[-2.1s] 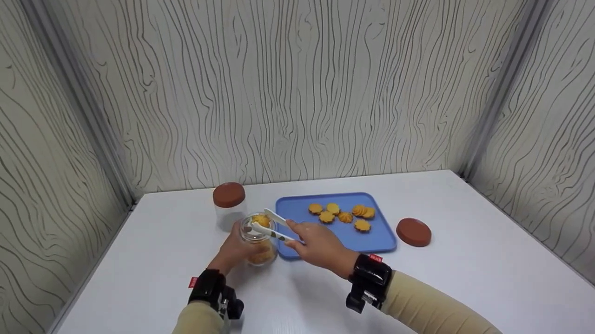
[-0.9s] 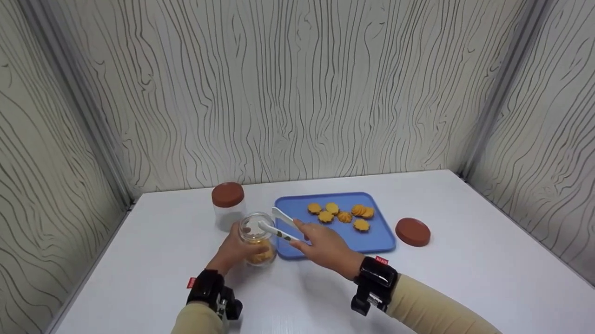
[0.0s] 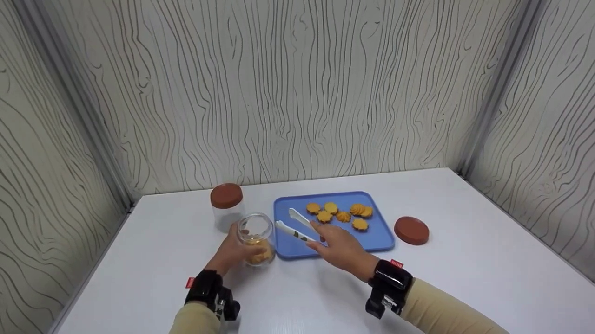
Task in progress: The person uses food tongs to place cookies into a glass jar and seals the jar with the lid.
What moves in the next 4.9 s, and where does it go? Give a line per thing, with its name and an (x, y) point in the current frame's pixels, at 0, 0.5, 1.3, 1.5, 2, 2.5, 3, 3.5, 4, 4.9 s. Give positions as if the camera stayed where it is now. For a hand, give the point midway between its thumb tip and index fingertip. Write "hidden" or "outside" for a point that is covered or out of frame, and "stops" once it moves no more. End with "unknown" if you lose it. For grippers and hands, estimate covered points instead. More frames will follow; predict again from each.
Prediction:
white and metal food tongs: (314, 234) (328, 235) (341, 239) (344, 239) (353, 239) (361, 241) (370, 241) (375, 239) (380, 239) (385, 238)
right hand: (315, 241) (329, 242) (341, 247) (345, 248) (354, 247) (362, 248) (372, 249) (377, 247) (383, 245) (386, 244)

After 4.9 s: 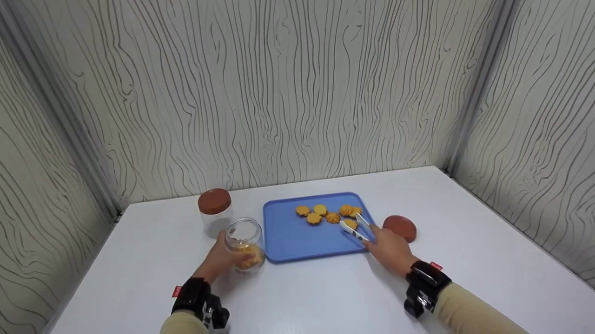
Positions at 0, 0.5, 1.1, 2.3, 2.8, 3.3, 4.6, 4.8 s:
white and metal food tongs: (374, 238) (370, 238) (370, 237) (331, 232) (318, 231) (303, 232) (278, 238) (276, 238)
golden flower-shaped cookie: (350, 225) (350, 224) (349, 223) (306, 216) (292, 217) (277, 219) (252, 225) (251, 225)
right hand: (374, 243) (371, 248) (371, 243) (333, 237) (320, 237) (306, 239) (282, 245) (279, 244)

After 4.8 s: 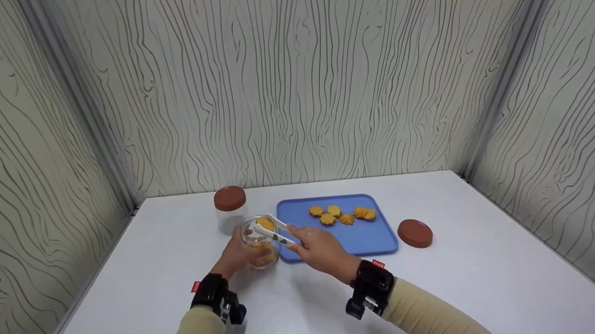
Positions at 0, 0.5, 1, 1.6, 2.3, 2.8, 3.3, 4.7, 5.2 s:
white and metal food tongs: (291, 237) (287, 237) (284, 238) (300, 232) (323, 229) (342, 230) (356, 231) (383, 235) (393, 238)
golden flower-shaped cookie: (266, 224) (261, 224) (260, 227) (252, 238) stops
right hand: (295, 243) (290, 243) (288, 244) (302, 239) (329, 236) (346, 237) (361, 237) (389, 242) (399, 246)

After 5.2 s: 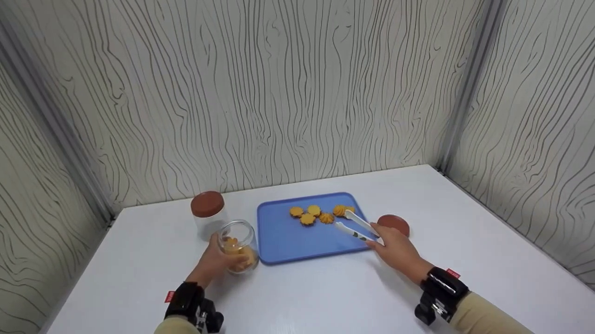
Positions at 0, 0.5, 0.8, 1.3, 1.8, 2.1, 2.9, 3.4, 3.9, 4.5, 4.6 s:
brown jar lid: (393, 226) (393, 226) (393, 226) (393, 226) (393, 226) (393, 226) (391, 225) (390, 225) (393, 219) (378, 217) (375, 217)
right hand: (377, 242) (381, 244) (382, 246) (383, 247) (386, 243) (393, 235) (394, 233) (395, 233) (397, 227) (381, 225) (378, 226)

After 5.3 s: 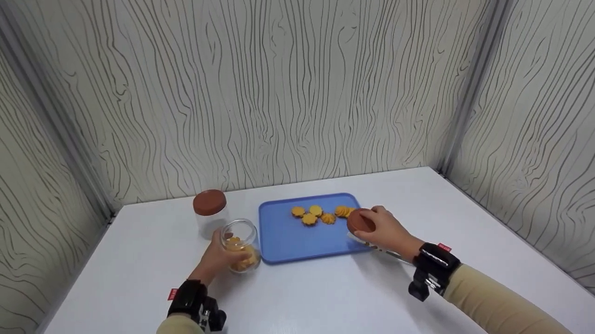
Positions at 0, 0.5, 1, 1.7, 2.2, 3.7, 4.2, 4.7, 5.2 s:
brown jar lid: (362, 222) (347, 227) (328, 230) (303, 235) (287, 232) (260, 232) (244, 232) (236, 230) (235, 230)
right hand: (364, 230) (349, 236) (331, 239) (305, 245) (289, 243) (262, 246) (245, 246) (237, 244) (234, 248)

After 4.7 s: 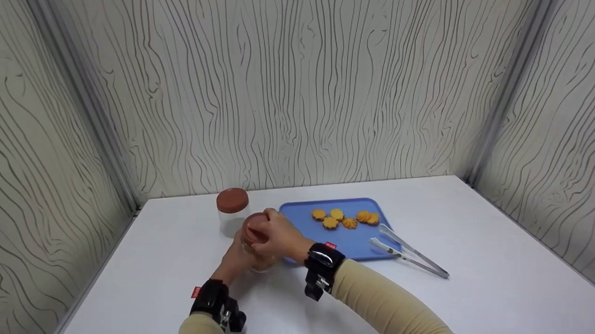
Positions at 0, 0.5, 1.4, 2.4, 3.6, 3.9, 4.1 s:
glass jar with cookies: (260, 251) (260, 253) (260, 253) (261, 252) (236, 257) (217, 259) (207, 258)
brown jar lid: (258, 229) (257, 229) (257, 229) (257, 229) (233, 237) (213, 240) (202, 240)
left hand: (273, 242) (272, 242) (267, 247) (267, 246) (243, 256) (227, 257) (216, 257)
right hand: (258, 244) (256, 247) (255, 242) (256, 240) (259, 224) (258, 219) (254, 217)

